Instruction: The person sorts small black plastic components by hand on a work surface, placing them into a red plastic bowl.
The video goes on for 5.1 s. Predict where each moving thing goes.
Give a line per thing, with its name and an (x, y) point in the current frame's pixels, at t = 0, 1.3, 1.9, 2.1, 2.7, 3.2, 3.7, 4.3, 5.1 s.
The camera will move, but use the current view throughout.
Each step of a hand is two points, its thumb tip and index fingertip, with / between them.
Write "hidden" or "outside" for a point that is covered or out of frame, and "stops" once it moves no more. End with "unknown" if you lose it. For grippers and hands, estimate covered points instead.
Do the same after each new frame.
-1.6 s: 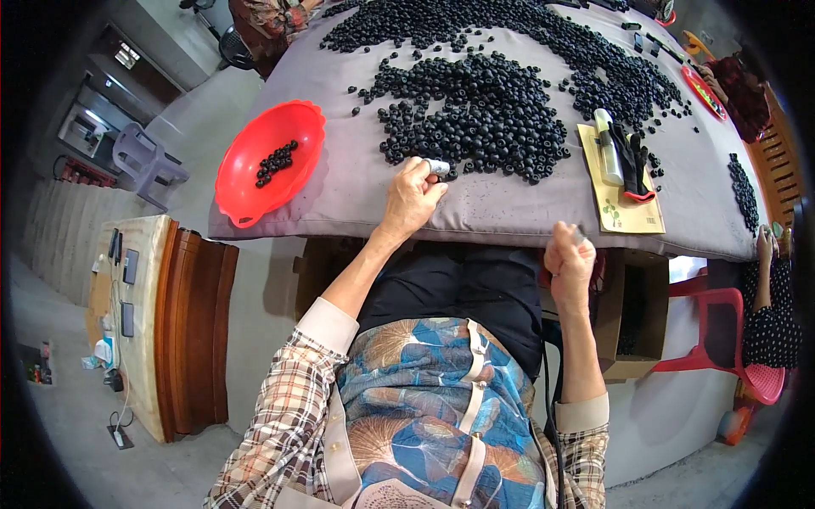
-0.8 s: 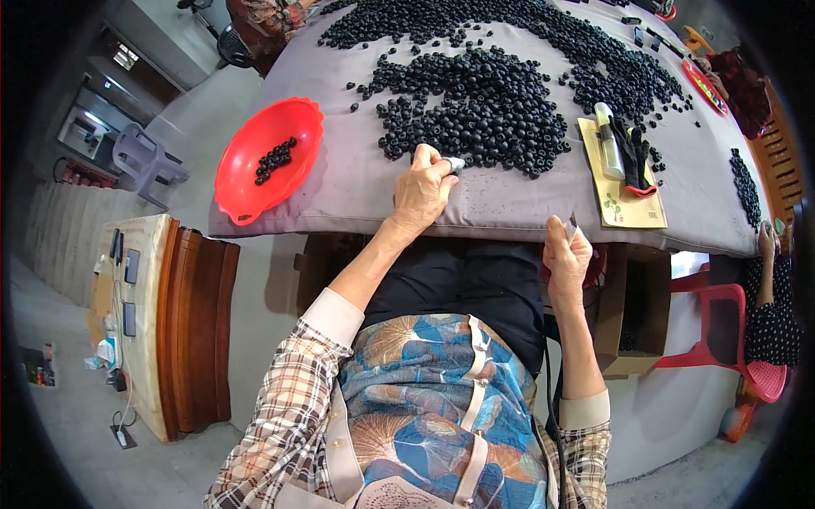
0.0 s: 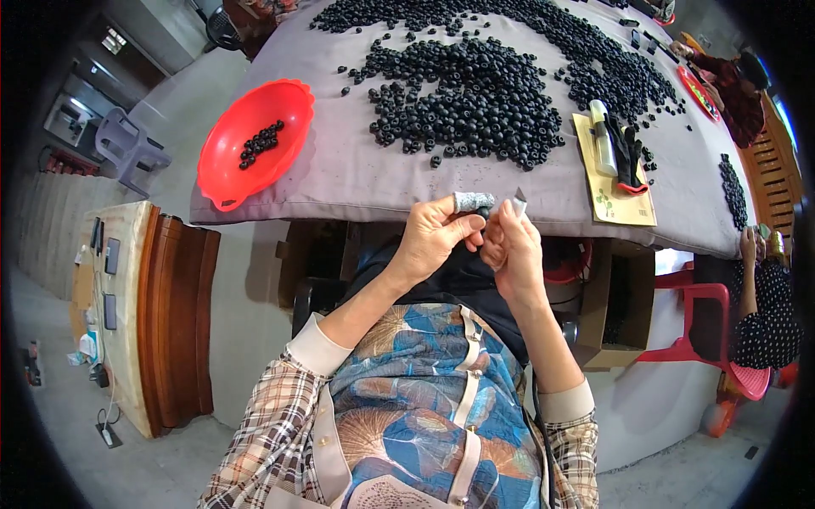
small craft blade with white wrapped handle: (518, 205) (520, 220) (508, 235) (495, 239) (493, 239) (494, 238) (496, 238) (492, 237) (509, 230)
small black plastic component: (483, 213) (488, 229) (484, 221) (483, 222) (483, 223) (483, 222) (484, 223) (481, 225) (487, 220)
left hand: (481, 218)/(488, 207) (488, 236)/(493, 226) (480, 228)/(489, 216) (481, 230)/(490, 218) (480, 230)/(490, 218) (480, 229)/(489, 218) (480, 228)/(490, 220) (479, 232)/(487, 222) (483, 229)/(493, 219)
right hand: (506, 204)/(498, 220) (502, 224)/(495, 234) (507, 243)/(497, 231) (497, 249)/(496, 230) (496, 250)/(495, 230) (495, 250)/(494, 231) (497, 250)/(493, 232) (495, 250)/(490, 234) (507, 238)/(498, 226)

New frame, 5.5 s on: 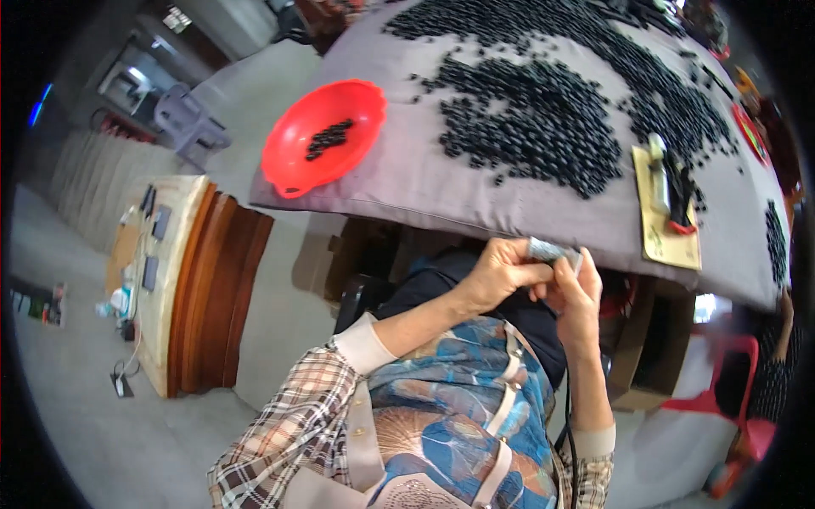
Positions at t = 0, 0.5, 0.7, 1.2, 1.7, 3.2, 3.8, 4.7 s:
small craft blade with white wrapped handle: (578, 261) (576, 252) (573, 253) (571, 254) (582, 254) (583, 257) (554, 258) (549, 257)
small black plastic component: (498, 181) (498, 181) (498, 181) hidden hidden hidden (548, 238) (547, 240)
left hand: (551, 269)/(561, 264) (399, 151)/(406, 153) (313, 118)/(332, 117) (494, 184)/(490, 174) (533, 229)/(541, 225) (556, 268)/(562, 266) (539, 240)/(550, 235) (536, 238)/(550, 237)
right hand: (561, 259)/(556, 260) (559, 255)/(552, 254) (556, 254)/(552, 256) (555, 256)/(551, 259) (562, 254)/(559, 254) (569, 256)/(557, 245) (551, 271)/(553, 253) (546, 270)/(551, 250)

